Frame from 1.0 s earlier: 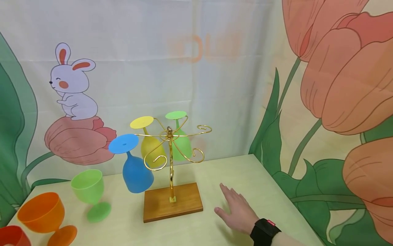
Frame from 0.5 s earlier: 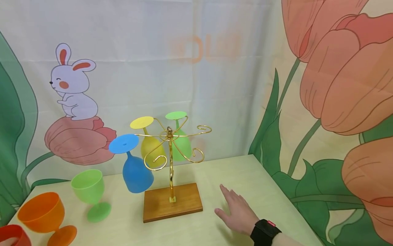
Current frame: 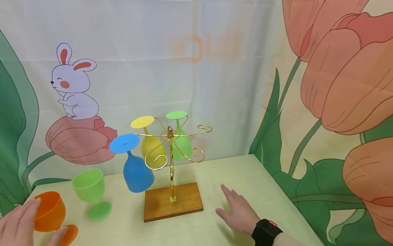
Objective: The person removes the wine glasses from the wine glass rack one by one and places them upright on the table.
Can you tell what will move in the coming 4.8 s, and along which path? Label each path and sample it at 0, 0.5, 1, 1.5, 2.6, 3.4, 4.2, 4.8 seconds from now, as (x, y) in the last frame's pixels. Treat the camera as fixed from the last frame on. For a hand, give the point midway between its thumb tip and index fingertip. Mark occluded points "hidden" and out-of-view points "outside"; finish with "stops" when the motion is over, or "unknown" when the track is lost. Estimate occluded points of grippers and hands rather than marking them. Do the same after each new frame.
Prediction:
left hand: (63, 200) (137, 183) (169, 164) (167, 155) (166, 158) stops
right hand: (212, 188) (209, 188) (210, 169) (212, 135) (170, 117) (178, 117) (168, 119) (168, 120)

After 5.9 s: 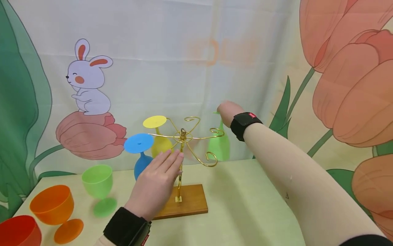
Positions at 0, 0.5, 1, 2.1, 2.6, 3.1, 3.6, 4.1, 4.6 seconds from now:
light green plastic wine glass: (219, 139) (232, 163) (233, 183) (216, 210) (205, 216) (204, 213) (207, 218) (202, 222) (183, 224)
left hand: (180, 158) (181, 158) (181, 157) (183, 176) (192, 213) (197, 216) (200, 218) (196, 231) (176, 226)
right hand: (215, 117) (224, 136) (224, 153) (221, 180) (209, 193) (204, 200) (204, 207) (201, 209) (204, 188)

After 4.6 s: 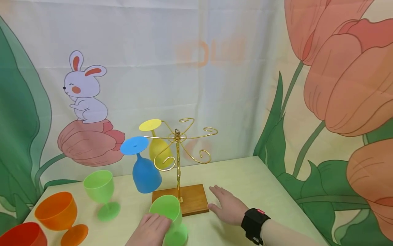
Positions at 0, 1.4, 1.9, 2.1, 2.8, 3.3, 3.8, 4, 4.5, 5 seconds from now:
light green plastic wine glass: (170, 219) (111, 214) (113, 212) (111, 212) (109, 208) stops
left hand: (175, 225) (119, 221) (110, 214) (107, 212) (110, 203) (133, 197) (155, 203) (155, 205) (155, 208) (155, 209)

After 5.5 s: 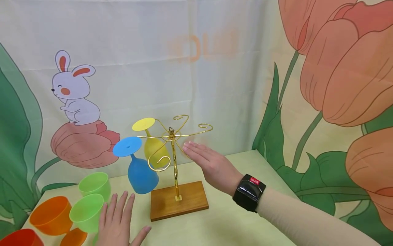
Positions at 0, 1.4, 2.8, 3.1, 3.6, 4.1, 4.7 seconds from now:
blue plastic wine glass: (139, 168) (141, 169) (144, 165) (151, 166) (151, 174) (143, 189) (145, 207)
left hand: (145, 199) (139, 147) (142, 137) (149, 139) (150, 150) (137, 163) (138, 177)

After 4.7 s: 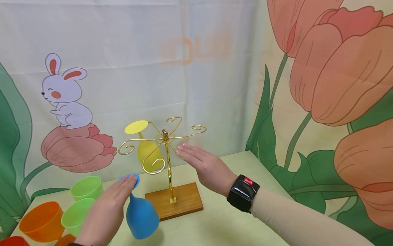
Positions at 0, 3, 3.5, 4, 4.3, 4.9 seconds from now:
blue plastic wine glass: (139, 210) (172, 225) (174, 225) (182, 217) (200, 194) (237, 173)
right hand: (184, 152) (180, 226) (182, 226) (189, 214) (204, 192) (231, 169)

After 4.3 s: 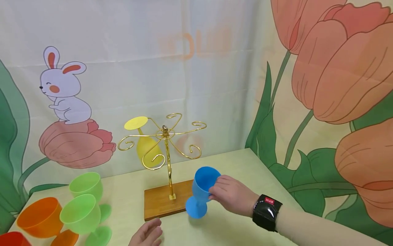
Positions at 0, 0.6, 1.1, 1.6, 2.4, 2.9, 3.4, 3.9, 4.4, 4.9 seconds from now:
blue plastic wine glass: (203, 191) (239, 170) (247, 172) (247, 174) (248, 175) (250, 169) stops
left hand: (161, 210) (155, 213) (151, 213) (152, 214) (153, 213) (153, 214) (153, 216) (151, 218) (151, 218) (136, 189)
right hand: (204, 189) (231, 166) (237, 166) (238, 169) (238, 169) (225, 157) (196, 156) (184, 153) stops

